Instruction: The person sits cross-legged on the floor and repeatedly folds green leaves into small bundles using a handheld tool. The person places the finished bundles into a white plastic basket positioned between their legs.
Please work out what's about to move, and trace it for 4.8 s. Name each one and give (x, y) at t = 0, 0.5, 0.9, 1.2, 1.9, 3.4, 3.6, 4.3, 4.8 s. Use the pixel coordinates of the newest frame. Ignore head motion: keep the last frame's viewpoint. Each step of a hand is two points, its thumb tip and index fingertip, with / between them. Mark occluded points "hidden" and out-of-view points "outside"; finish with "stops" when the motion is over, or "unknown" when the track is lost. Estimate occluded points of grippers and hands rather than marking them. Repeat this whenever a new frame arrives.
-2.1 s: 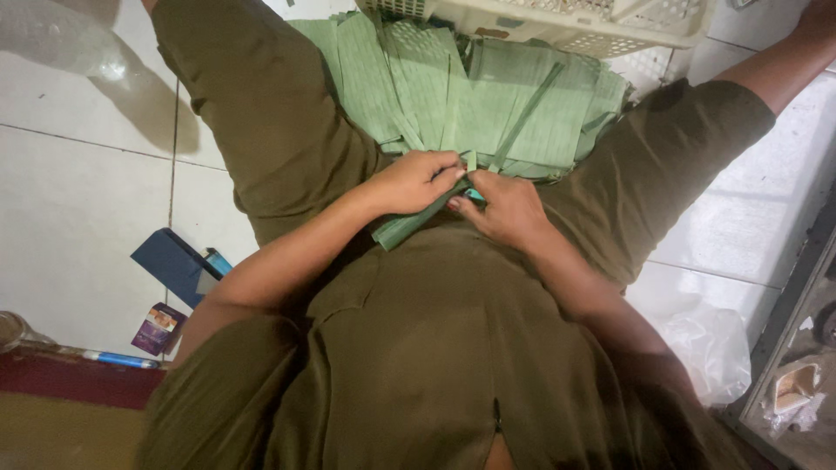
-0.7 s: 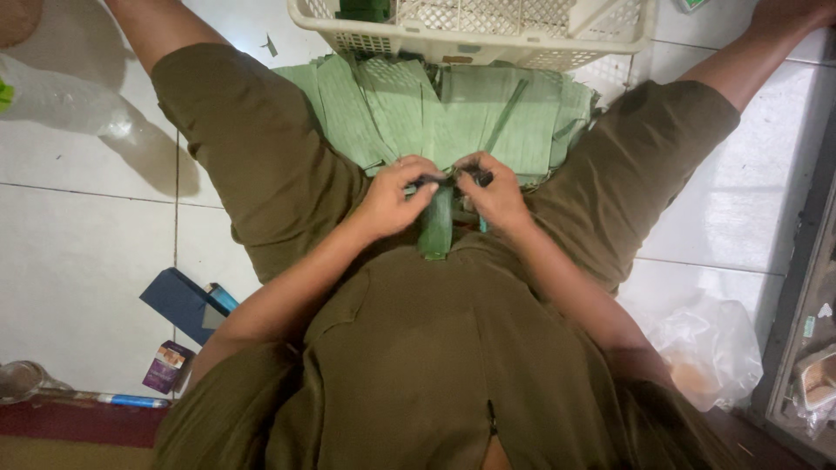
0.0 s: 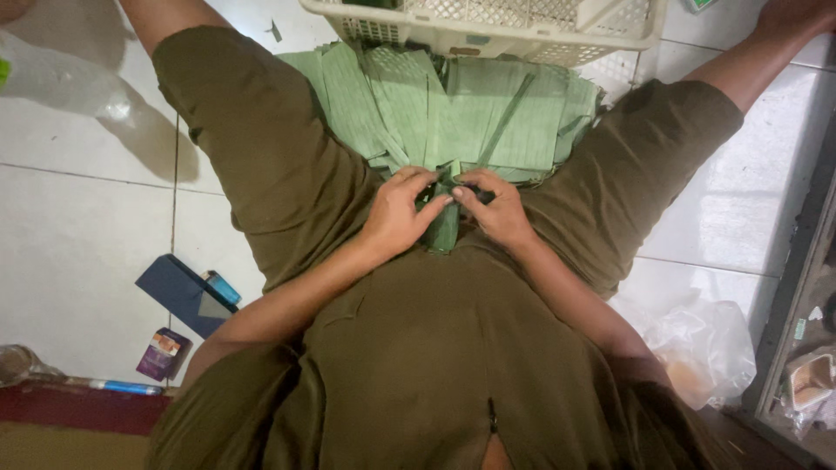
small teal and black stapler: (481, 196) (491, 180) (473, 214) (471, 192) (457, 192) (496, 155) (500, 145) (496, 151) (474, 161)
folded banana leaf bundle: (443, 217) (450, 200) (434, 194) (431, 200) (437, 186) outside hidden hidden hidden
left hand: (445, 199)/(434, 176) (441, 163)/(454, 170) (432, 154)/(442, 164) (440, 159)/(444, 167) (448, 181)/(441, 171) outside (368, 89)/(353, 72) (368, 93)/(362, 92) (417, 125)/(414, 126)
right hand: (457, 193)/(459, 182) (468, 167)/(470, 165) (470, 179)/(462, 166) (452, 207)/(460, 162) (449, 202)/(465, 186) (487, 156)/(493, 145) (496, 148)/(496, 122) (476, 148)/(485, 141) (449, 114)/(442, 115)

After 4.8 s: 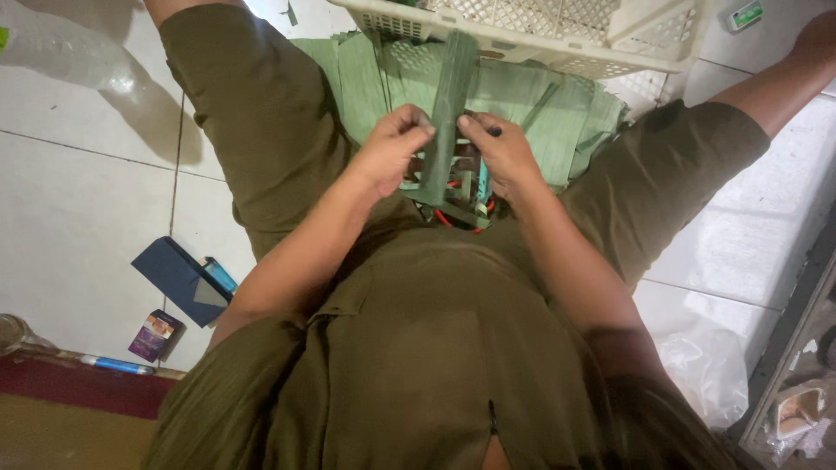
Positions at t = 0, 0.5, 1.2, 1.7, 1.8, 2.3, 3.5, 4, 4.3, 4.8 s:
small teal and black stapler: (485, 170) (489, 165) (513, 72) (498, 37) (493, 26) outside (492, 143) (491, 152) (491, 157) (479, 173)
narrow banana leaf strip: (445, 120) (466, 133) (427, 141) (432, 152) (434, 155) (433, 141) (457, 116) (447, 131) (458, 136) (448, 175)
leaf roll with white filling: hidden hidden hidden hidden hidden outside (452, 140) (442, 150) (458, 136) (449, 167)
left hand: (430, 128)/(427, 129) (444, 131)/(440, 128) (434, 117)/(433, 103) (437, 118)/(442, 109) (437, 119)/(443, 114) (428, 109)/(437, 102) (441, 112)/(456, 110) (440, 129)/(451, 121) (437, 120)/(449, 118) (457, 175)/(449, 166)
right hand: (464, 120)/(457, 119) (474, 132)/(476, 120) (489, 68)/(493, 58) (412, 40)/outside (415, 50)/(405, 15) (443, 23)/outside (473, 131)/(484, 127) (452, 170)/(453, 144) (465, 149)/(474, 130) (460, 186)/(464, 157)

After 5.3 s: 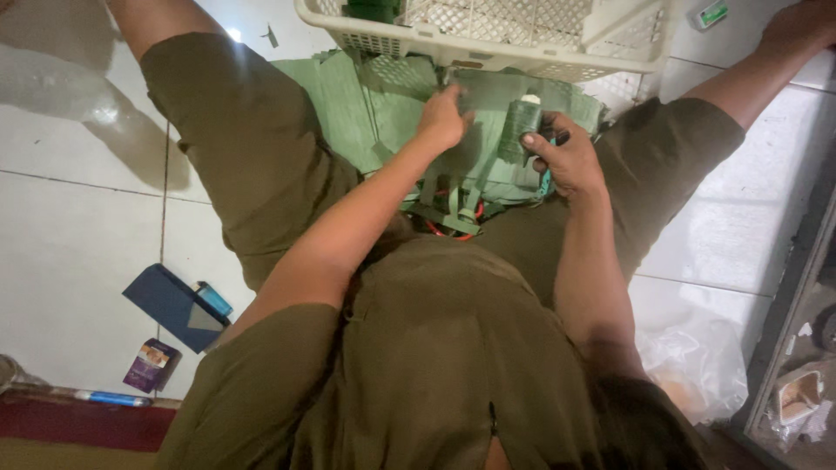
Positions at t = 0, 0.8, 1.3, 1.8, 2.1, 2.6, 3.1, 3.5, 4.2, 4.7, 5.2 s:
small teal and black stapler: (546, 167) (551, 163) (533, 164) (512, 157) (502, 169) (474, 176) (492, 184) (488, 201) (485, 212) (498, 182) (494, 182)
wide banana leaf wrapper: hidden hidden (472, 126) (475, 154) (452, 154) (446, 148) (448, 173) (455, 191) (449, 213) stops
left hand: (478, 114)/(460, 81) (457, 105)/(452, 102) (457, 105)/(470, 96) (473, 159)/(471, 129) (462, 158)/(460, 138) (458, 157)/(445, 114) (453, 164)/(448, 136) (459, 157)/(454, 141) (447, 164)/(448, 156) (437, 154)/(447, 152) (450, 160)/(456, 156)
right hand: (524, 137)/(528, 122) (532, 133)/(536, 116) (515, 133)/(520, 113) (480, 159)/(486, 129) (482, 158)/(479, 143) (450, 179)/(463, 139) (471, 178)/(471, 157) (468, 155)/(463, 141) (471, 167)/(471, 154) stops

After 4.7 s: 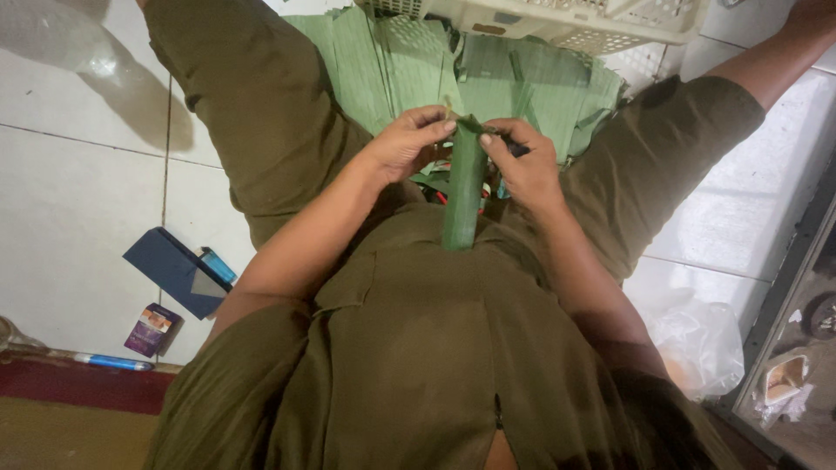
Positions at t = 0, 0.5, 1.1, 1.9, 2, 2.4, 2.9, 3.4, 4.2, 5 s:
small teal and black stapler: (512, 154) (507, 154) (511, 155) (484, 170) (480, 170) (467, 175) (523, 132) (506, 171) (503, 169) (499, 180)
wide banana leaf wrapper: (464, 183) (462, 189) (460, 177) (423, 193) (424, 192) (413, 208) (444, 163) (470, 115) (459, 198) (461, 203)
left hand: (450, 123)/(460, 122) (462, 130)/(468, 127) (459, 120)/(474, 132) (463, 146)/(454, 146) (466, 147)/(454, 146) (459, 162)/(448, 160) (448, 122)/(461, 118) (477, 135)/(461, 79) (452, 163)/(460, 152) (467, 184)/(456, 161)
right hand: (485, 139)/(485, 131) (484, 140)/(487, 130) (495, 127)/(495, 127) (460, 183)/(474, 139) (461, 182)/(475, 142) (458, 188)/(473, 166) (496, 140)/(509, 103) (491, 167)/(497, 150) (483, 158)/(482, 148) (478, 173)/(481, 166)

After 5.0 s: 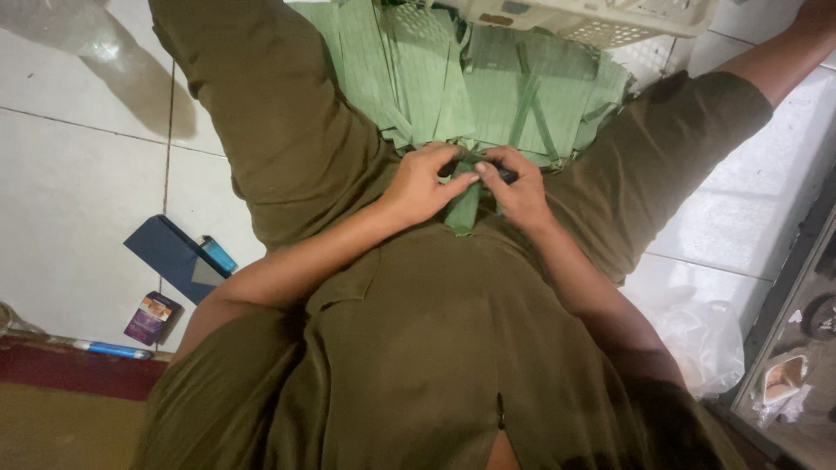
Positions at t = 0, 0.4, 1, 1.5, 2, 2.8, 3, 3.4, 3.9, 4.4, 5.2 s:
small teal and black stapler: (503, 174) (509, 163) (481, 182) (476, 179) (510, 135) (519, 139) (497, 87) (491, 53) (482, 2) (478, 104) (493, 129)
wide banana leaf wrapper: (464, 196) (464, 192) (441, 182) (436, 189) (445, 162) (484, 103) (447, 74) hidden hidden hidden hidden
pale banana leaf sheet: hidden hidden hidden hidden hidden hidden hidden hidden hidden (423, 81) (443, 87)
left hand: (470, 176)/(460, 153) (468, 153)/(467, 157) (451, 143)/(458, 154) (456, 157)/(455, 158) (441, 114)/(458, 119) (442, 93)/(444, 108) (440, 141)/(432, 127) (422, 109)/(414, 97) (396, 89)/(364, 35) (394, 79)/(376, 81) (420, 80)/(415, 72)
right hand: (482, 167)/(484, 159) (487, 150)/(488, 147) (464, 185)/(475, 143) (454, 193)/(472, 162) (506, 142)/(502, 111) (492, 127)/(499, 103) (465, 87)/(470, 67) outside outside (458, 95)/(456, 94) (465, 91)/(465, 86)

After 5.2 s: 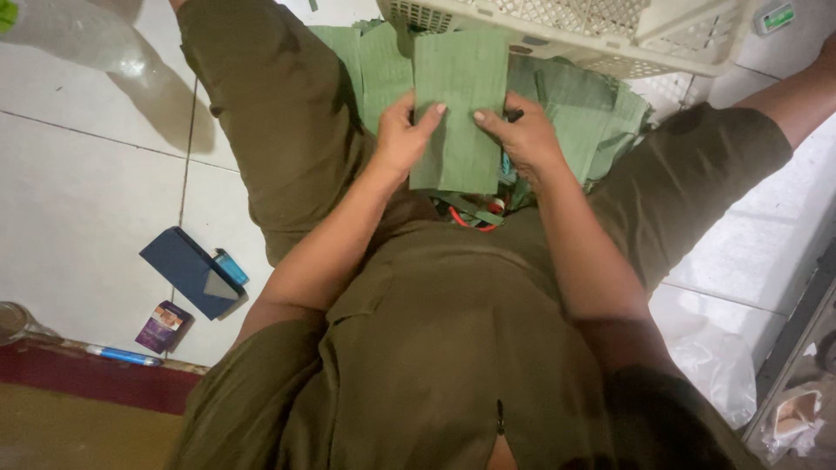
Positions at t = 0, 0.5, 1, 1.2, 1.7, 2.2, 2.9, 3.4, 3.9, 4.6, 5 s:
small teal and black stapler: (507, 154) (496, 119) (527, 152) (508, 117) (523, 55) (517, 18) outside (516, 123) hidden hidden (502, 177)
pale banana leaf sheet: (458, 111) (447, 112) (479, 122) (460, 121) (448, 136) (449, 154) (450, 149) (467, 161) (467, 159) (477, 135) (470, 163)
dark green leaf roll: hidden hidden hidden hidden hidden hidden outside (472, 135) (469, 130) (463, 162) (470, 166)
left hand: (437, 103)/(431, 94) (429, 103)/(430, 93) (434, 106)/(415, 76) (431, 95)/(434, 92) (445, 115)/(454, 107) (451, 127)/(462, 119) (445, 114)/(440, 104) (447, 103)/(464, 109) (456, 111)/(462, 108) (464, 137)/(475, 132) (472, 167)/(471, 154)
right hand: (480, 117)/(480, 111) (470, 112)/(481, 113) (498, 125)/(496, 120) (482, 118)/(488, 102) (506, 54)/(510, 48) (467, 41)/(468, 22) (491, 10)/outside (488, 139)/(490, 115) (499, 179)/(496, 161) (475, 182)/(472, 160) (484, 177)/(488, 154)

